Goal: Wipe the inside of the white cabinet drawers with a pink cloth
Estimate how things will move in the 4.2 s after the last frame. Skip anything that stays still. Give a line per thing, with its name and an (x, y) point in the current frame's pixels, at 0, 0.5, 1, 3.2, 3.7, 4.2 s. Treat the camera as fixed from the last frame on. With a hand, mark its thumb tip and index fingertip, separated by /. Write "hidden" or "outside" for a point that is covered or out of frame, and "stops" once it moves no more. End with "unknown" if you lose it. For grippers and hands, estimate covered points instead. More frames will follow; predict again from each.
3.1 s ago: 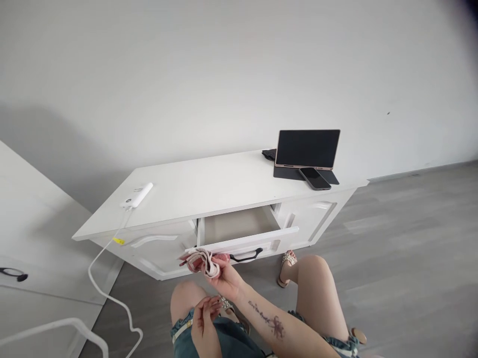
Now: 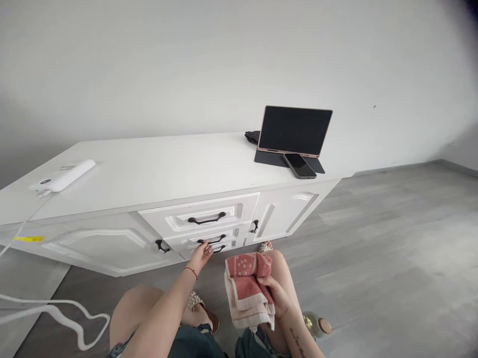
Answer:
pink patterned cloth: (249, 287) (267, 273) (280, 280) (227, 259) (220, 256) (212, 253)
white drawer with black handle: (210, 239) (207, 252) (211, 259) (207, 275) (210, 272) (208, 276)
left hand: (208, 243)/(205, 243) (211, 265)/(206, 265) (213, 276)/(207, 278) (212, 298)/(209, 300) (158, 259)/(164, 253) (217, 303)/(212, 305)
right hand: (260, 280)/(252, 275) (276, 265)/(274, 269) (288, 272)/(283, 264) (237, 277)/(223, 254) unknown

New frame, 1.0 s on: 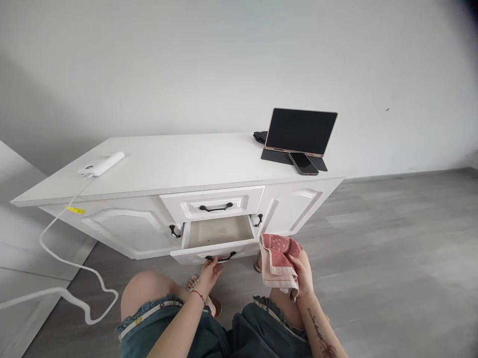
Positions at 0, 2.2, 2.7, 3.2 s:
pink patterned cloth: (279, 262) (232, 247) (225, 244) (218, 241)
white drawer with black handle: (218, 242) (214, 255) stops
left hand: (219, 259)/(213, 260) (217, 278)/(214, 280) (170, 242)/(175, 238) (221, 283)/(217, 284)
right hand: (286, 255)/(283, 249) (240, 263)/(228, 243) unknown

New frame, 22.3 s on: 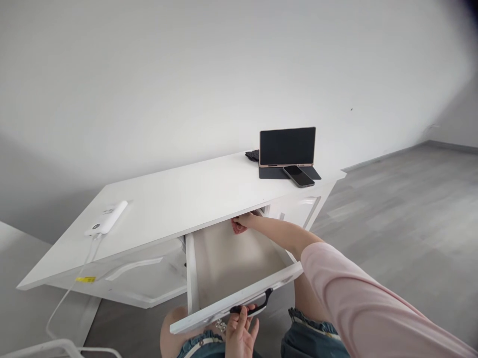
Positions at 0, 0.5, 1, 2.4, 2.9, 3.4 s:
pink patterned cloth: hidden hidden (256, 266) hidden hidden (214, 310)
white drawer with black handle: (235, 276) (236, 276) (239, 280) hidden (239, 262) (238, 262)

